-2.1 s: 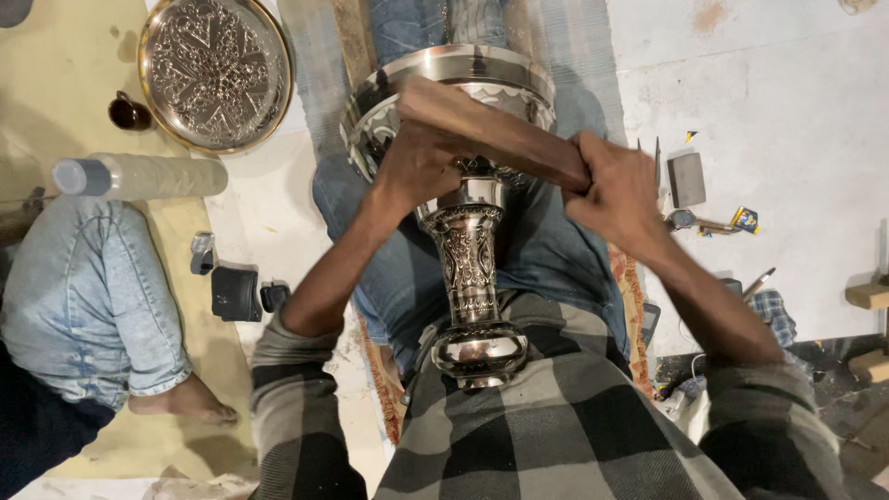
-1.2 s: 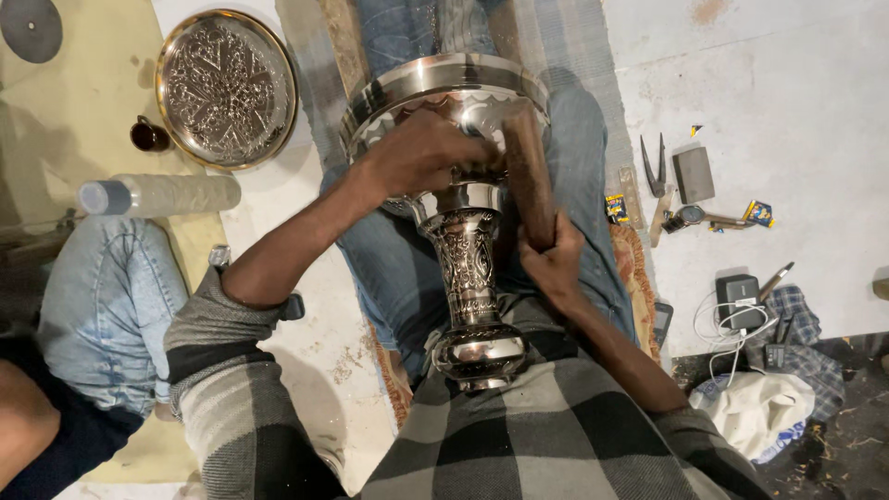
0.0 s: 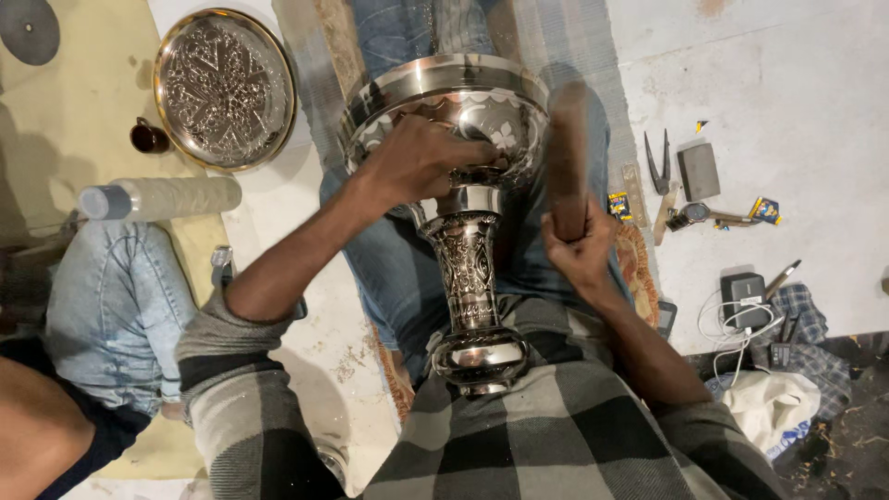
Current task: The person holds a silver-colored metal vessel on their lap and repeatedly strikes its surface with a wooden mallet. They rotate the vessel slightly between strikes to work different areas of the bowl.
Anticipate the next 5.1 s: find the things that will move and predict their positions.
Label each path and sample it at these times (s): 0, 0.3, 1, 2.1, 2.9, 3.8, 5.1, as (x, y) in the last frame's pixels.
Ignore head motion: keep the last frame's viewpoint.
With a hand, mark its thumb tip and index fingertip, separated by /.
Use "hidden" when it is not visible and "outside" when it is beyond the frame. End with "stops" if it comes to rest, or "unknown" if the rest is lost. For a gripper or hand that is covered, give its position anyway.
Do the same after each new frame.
wooden mallet stick: (568, 167) (530, 134) (523, 140) (423, 97) (628, 174) (530, 173) (530, 133)
small metal chisel: (486, 156) (484, 150) (421, 136) hidden (494, 163) (496, 157) (465, 130)
left hand: (444, 163)/(492, 153) (447, 168)/(483, 146) (430, 144)/(421, 125) (429, 148)/(448, 141) (459, 164)/(503, 162) (446, 154)/(498, 150) (445, 160)/(476, 140)
right hand: (549, 217)/(562, 206) (563, 202)/(576, 185) (524, 218)/(534, 195) (535, 137)/(531, 101) (536, 215)/(555, 213) (508, 226)/(522, 215) (556, 209)/(576, 177)

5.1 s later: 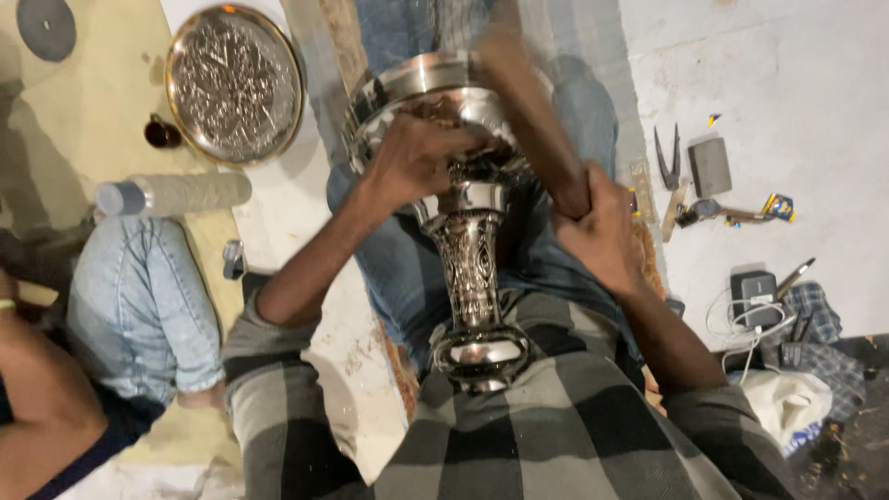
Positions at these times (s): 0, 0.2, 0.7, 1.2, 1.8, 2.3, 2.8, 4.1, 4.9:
wooden mallet stick: (536, 128) (519, 131) (522, 132) (454, 98) (458, 142) (440, 134) (430, 121) (556, 175) (463, 137)
small metal chisel: (471, 125) (466, 121) (457, 144) (458, 140) hidden hidden hidden hidden hidden
left hand: (451, 155)/(482, 135) (443, 132)/(462, 110) (442, 154)/(446, 126) (448, 160)/(450, 126) (442, 170)/(447, 152) (440, 161)/(443, 136) (445, 152)/(458, 128) (475, 155)/(517, 151) (443, 163)/(452, 139)
right hand: (562, 205)/(583, 172) (554, 218)/(573, 186) (545, 210)/(557, 185) (575, 148)/(583, 105) (575, 154)/(561, 113) (549, 135)/(535, 101) (535, 149)/(540, 106) (529, 224)/(540, 216) (572, 179)/(579, 152)

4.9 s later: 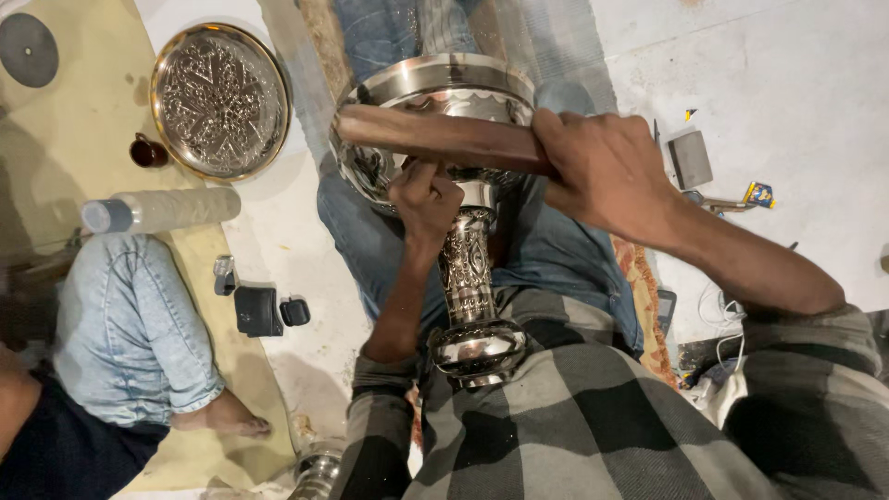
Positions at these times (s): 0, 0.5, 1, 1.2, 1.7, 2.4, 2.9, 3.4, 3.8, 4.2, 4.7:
engraved silver metal vessel: (456, 199) (455, 200) (453, 199) (449, 199) (448, 203) (448, 200) (451, 199) (452, 198) (453, 197) (465, 187) (476, 186)
wooden mallet stick: (451, 140) (442, 140) (457, 112) (476, 129) (512, 152) (549, 166) (520, 149) (456, 153) (456, 125) (493, 113) (585, 86)
left hand: (432, 168)/(440, 145) (432, 169)/(438, 146) (440, 160)/(459, 131) (444, 172)/(467, 144) (459, 172)/(491, 155) (450, 169)/(492, 144) (441, 173)/(479, 145) (441, 184)/(446, 178) (435, 175)/(443, 143) (474, 162)/(484, 133) (506, 129)/(538, 103)
right hand: (561, 176)/(565, 149) (545, 156)/(537, 129) (558, 166)/(555, 136) (559, 190)/(562, 155) (546, 226)/(561, 199) (525, 218)/(540, 206) (567, 202)/(573, 178) (562, 195)/(567, 161) (536, 184)/(530, 145) (587, 156)/(589, 127) (643, 135)/(657, 125)

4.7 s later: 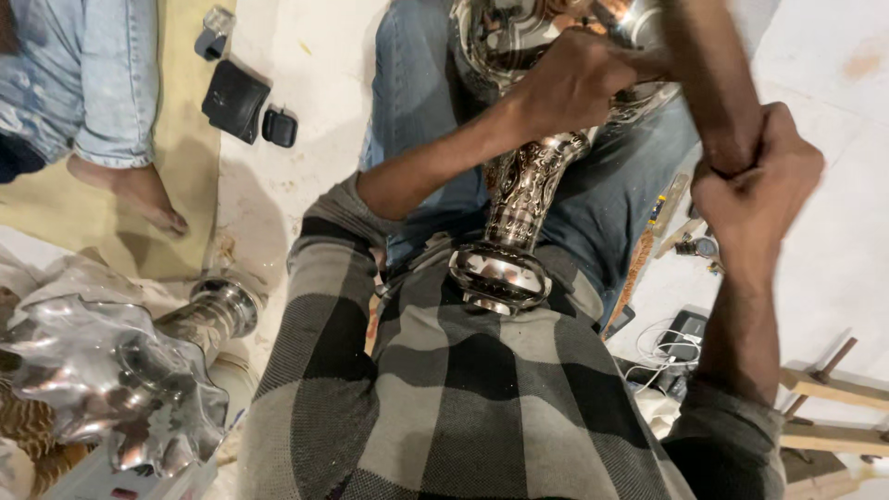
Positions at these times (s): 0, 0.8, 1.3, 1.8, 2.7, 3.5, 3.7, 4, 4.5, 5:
engraved silver metal vessel: (545, 111) (564, 108) (558, 118) (536, 124) (526, 120) (526, 115) (530, 114) (528, 115) (526, 113) (539, 116)
wooden mallet stick: (714, 81) (783, 175) (710, 172) (652, 141) (638, 101) (618, 78) (642, 101) (684, 150) (661, 143) (651, 162)
small metal chisel: hidden hidden hidden hidden hidden hidden hidden (628, 120) (644, 101) (538, 15)
left hand: (614, 72)/(668, 67) (651, 87)/(671, 88) (657, 105)/(675, 114) (578, 78)/(634, 49) (557, 77)/(592, 64) (568, 91)/(602, 88) (582, 84)/(622, 95) (597, 94)/(636, 114) (611, 86)/(639, 102) (547, 42)/outside
right hand: (722, 164)/(744, 162) (669, 205)/(740, 199) (599, 199)/(628, 195) (574, 194)/(597, 186) (668, 181)/(693, 161) (663, 179)/(687, 156) (650, 182)/(674, 168) (608, 194)/(637, 180) (584, 187)/(606, 181) (573, 207)/(595, 192)

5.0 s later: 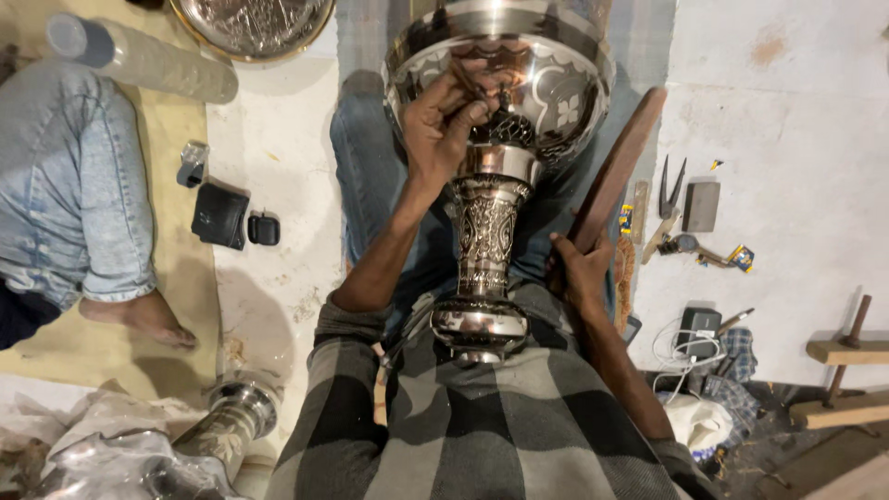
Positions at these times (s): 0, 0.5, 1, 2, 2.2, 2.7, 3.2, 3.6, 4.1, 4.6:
wooden mallet stick: (615, 175) (593, 149) (643, 161) (471, 109) (474, 119) (446, 115) (475, 85) (527, 98) (529, 115) (482, 82)
small metal chisel: (468, 82) (518, 102) (536, 129) hidden hidden hidden hidden hidden hidden hidden
left hand: (483, 101)/(482, 64) (482, 114)/(519, 95) (503, 130)/(535, 122) (459, 140)/(467, 128) (465, 134)/(471, 137) (464, 140)/(466, 127) (461, 138)/(476, 123) (468, 118)/(493, 107) (470, 129)/(500, 113) (456, 121)/(465, 94)
right hand: (555, 233)/(573, 213) (562, 222)/(588, 212) (590, 218)/(612, 204) (586, 146)/(585, 100) (598, 140)/(597, 103) (557, 145)/(551, 83) (580, 157)/(593, 112) (595, 179)/(601, 145) (616, 182)/(623, 149) (581, 149)/(589, 95)

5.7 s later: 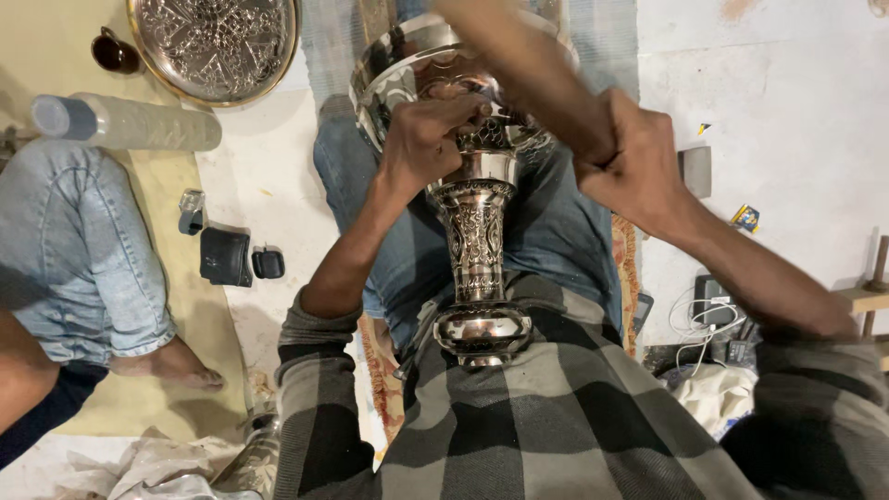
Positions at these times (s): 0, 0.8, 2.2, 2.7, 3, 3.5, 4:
wooden mallet stick: (535, 72) (561, 108) (445, 95) (430, 27) (523, 76) (523, 119) (578, 121)
small metal chisel: (479, 104) (504, 103) hidden hidden hidden hidden (412, 118)
left hand: (448, 131)/(477, 100) (481, 115)/(508, 101) (438, 125)/(442, 109) (438, 125)/(460, 89) (457, 114)/(489, 95) (455, 137)/(488, 120) (429, 127)/(415, 101)
right hand: (586, 147)/(598, 118) (554, 200)/(569, 184) (561, 105)/(549, 64) (553, 110)/(559, 48) (588, 151)/(604, 119) (586, 188)/(593, 159) (553, 213)/(563, 190)

